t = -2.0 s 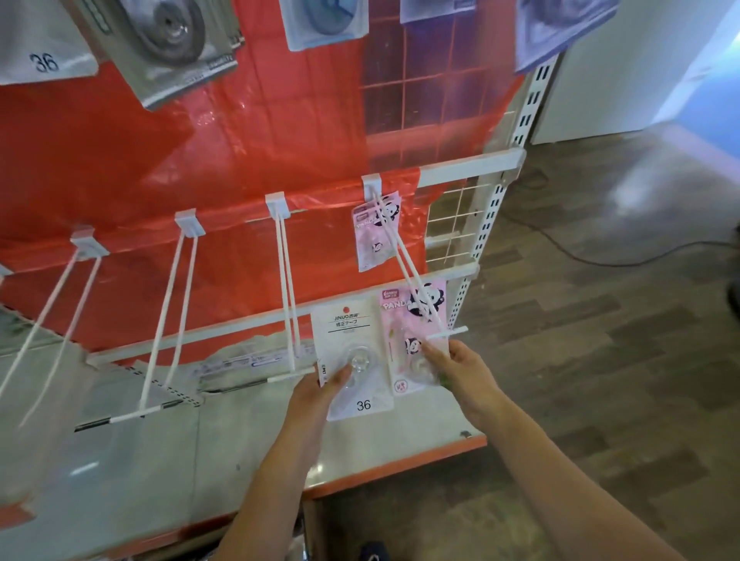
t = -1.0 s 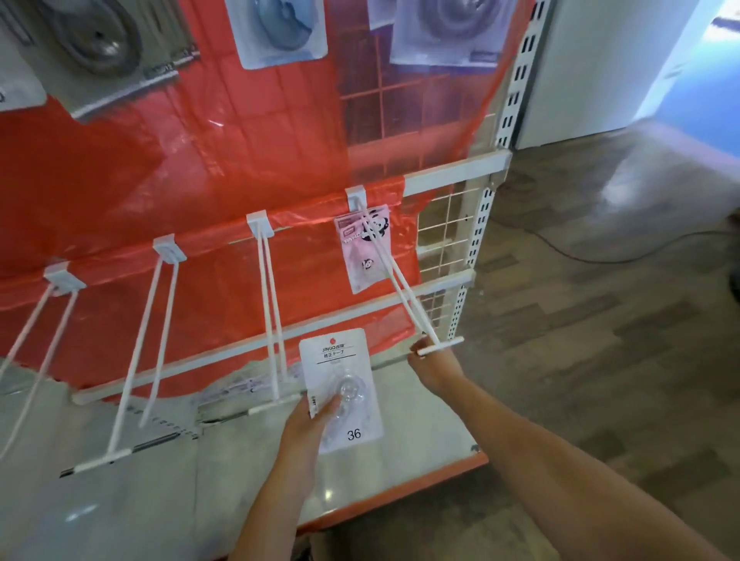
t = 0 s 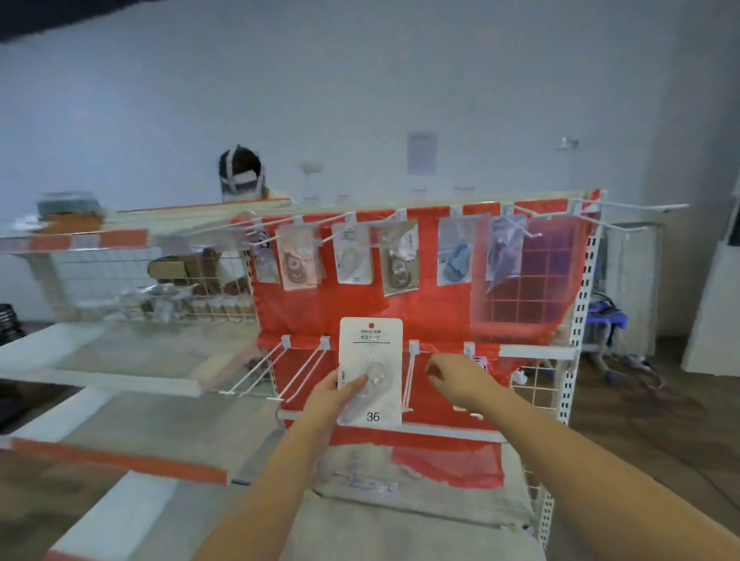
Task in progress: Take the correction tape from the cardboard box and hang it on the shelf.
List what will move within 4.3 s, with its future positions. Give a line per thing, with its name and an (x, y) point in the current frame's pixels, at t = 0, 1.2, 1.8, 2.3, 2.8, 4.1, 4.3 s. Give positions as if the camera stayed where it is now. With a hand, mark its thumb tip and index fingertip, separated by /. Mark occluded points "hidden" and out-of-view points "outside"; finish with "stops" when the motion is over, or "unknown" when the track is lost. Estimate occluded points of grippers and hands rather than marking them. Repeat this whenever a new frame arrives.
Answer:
white correction tape pack: (370, 372) (303, 281) (315, 278) (336, 262) (344, 256) (303, 283) hidden
left hand: (367, 377)/(366, 367) (304, 288)/(314, 282) (318, 277)/(320, 275) (339, 260)/(342, 268) (344, 270)/(341, 277) (165, 520)/(174, 513) outside/(171, 555)
right hand: (432, 369)/(427, 368) (359, 312)/(359, 314) (351, 320)/(356, 325) (363, 322)/(365, 324) (372, 324)/(377, 327) (249, 515)/(256, 510) (252, 560)/(261, 559)

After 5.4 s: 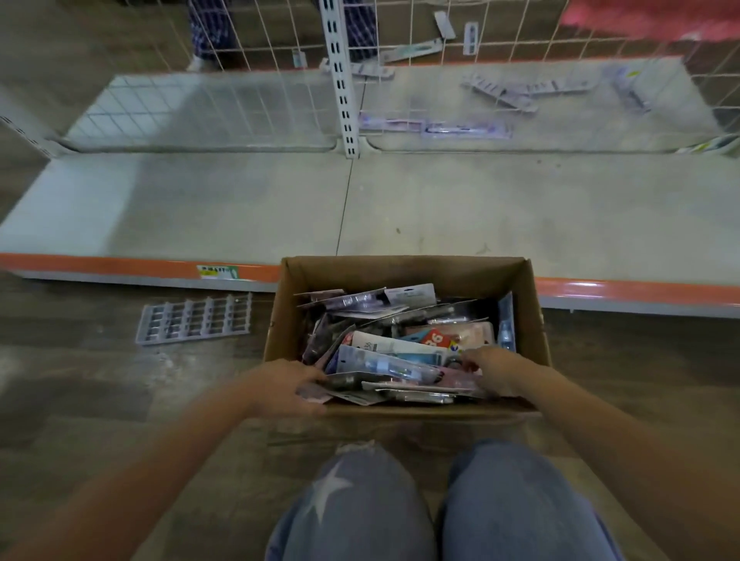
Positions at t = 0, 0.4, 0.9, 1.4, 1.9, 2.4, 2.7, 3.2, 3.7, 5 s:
pink panda correction tape pack: (456, 378) (452, 376) (451, 370) (452, 331) (432, 332) (476, 245) (639, 37) hidden hidden hidden
olive-gray correction tape pack: (345, 383) (347, 379) (322, 350) (326, 348) (335, 345) (354, 270) (390, 138) hidden hidden hidden
left hand: (329, 405)/(330, 372) (315, 376)/(317, 383) (337, 318)/(334, 321) (339, 318)/(316, 289) (341, 367)/(335, 329) (362, 288)/(353, 261) (407, 162)/(393, 130) unknown
right hand: (468, 375)/(459, 363) (468, 377)/(470, 376) (465, 365)/(459, 353) (477, 329)/(473, 322) (435, 351)/(436, 339) (470, 274)/(465, 257) (603, 133)/(581, 103) unknown

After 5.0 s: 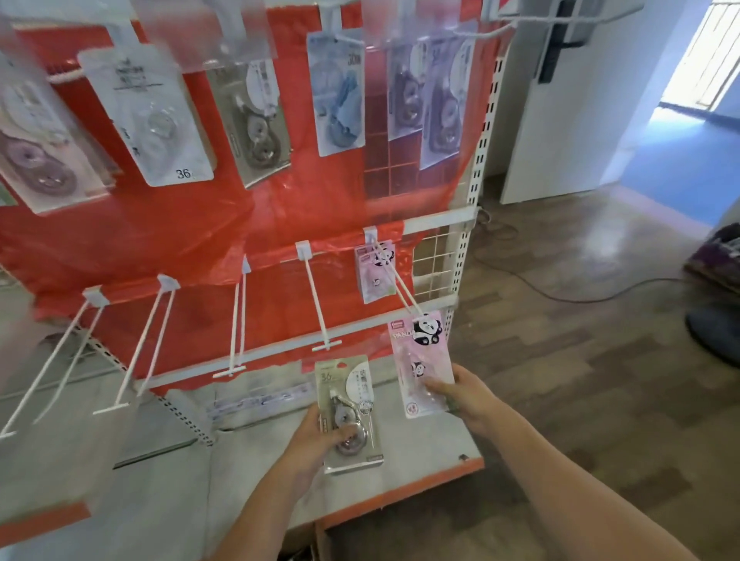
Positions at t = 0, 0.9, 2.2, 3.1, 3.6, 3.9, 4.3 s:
pink panda correction tape pack: (422, 363) (383, 282) stops
olive-gray correction tape pack: (348, 414) (355, 355) outside (275, 129) (279, 103) (276, 86) (268, 79)
left hand: (362, 433)/(347, 404) (361, 392)/(345, 377) (327, 525)/(306, 485) (294, 204)/(260, 147) (284, 179)/(261, 153) (282, 142)/(276, 155) (274, 122)/(264, 145)
right hand: (421, 384)/(420, 371) (383, 297)/(387, 302) (385, 443)/(378, 418) (371, 254)/(360, 242) (348, 251)/(341, 239) (348, 249)/(340, 239) (353, 245)/(347, 239)

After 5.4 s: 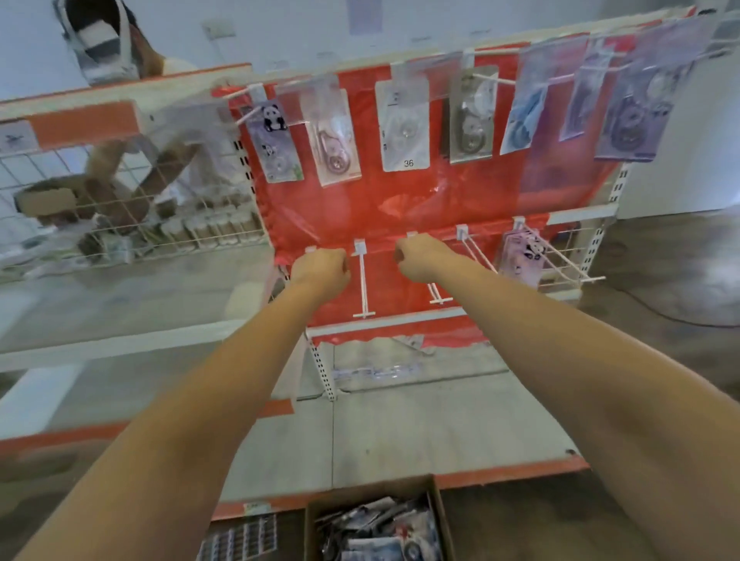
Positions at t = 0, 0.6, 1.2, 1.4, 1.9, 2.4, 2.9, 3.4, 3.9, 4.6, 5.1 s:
purple correction tape pack: hidden hidden (357, 519) (357, 519) (357, 519) (364, 529) (363, 531) (359, 533) (368, 542) (355, 557) (349, 522)
blue, yellow and red correction tape pack: (413, 546) (413, 546) (413, 546) (413, 546) (413, 546) (411, 549) (411, 552) (409, 539) (410, 541) (408, 527) (406, 507)
left hand: (343, 266)/(341, 268) (337, 434)/(334, 437) (342, 535)/(343, 537) (347, 534)/(352, 519) (353, 527)/(358, 519) (354, 529)/(364, 515) (354, 522)/(356, 520) (361, 518)/(359, 523) (368, 533)/(364, 521) (365, 536)/(361, 529) (349, 505)/(353, 499)
right hand: (407, 258)/(400, 255) (422, 426)/(415, 415) (411, 523)/(409, 516) (410, 537)/(408, 525) (403, 536)/(402, 526) (405, 536)/(404, 530) (403, 539)/(402, 534) (407, 517)/(406, 516) (405, 545)/(406, 524) (403, 520)/(406, 510) (400, 496)/(402, 490)

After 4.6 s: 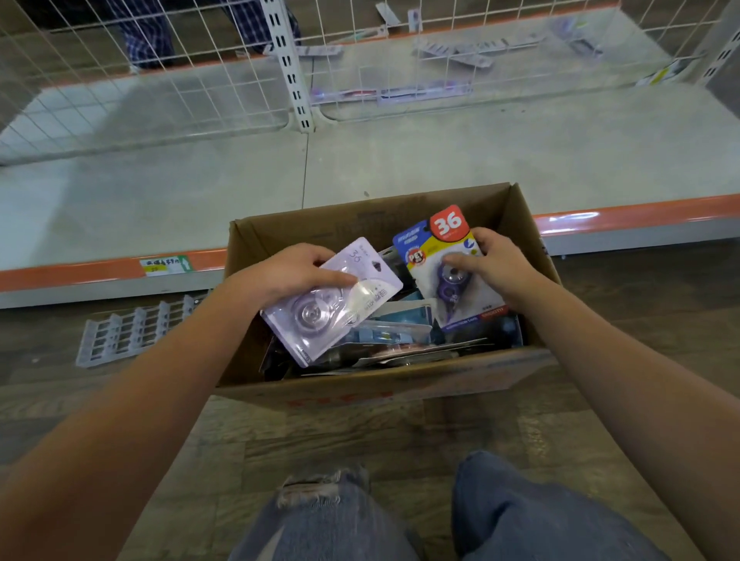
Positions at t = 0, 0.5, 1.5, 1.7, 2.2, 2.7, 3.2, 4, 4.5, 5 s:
purple correction tape pack: (331, 301) (313, 209) hidden hidden hidden hidden hidden hidden hidden hidden
blue, yellow and red correction tape pack: (450, 268) (458, 210) hidden hidden hidden hidden hidden hidden hidden hidden
left hand: (356, 276)/(349, 271) (317, 201)/(328, 193) unknown
right hand: (441, 255)/(447, 241) (447, 181)/(448, 186) unknown

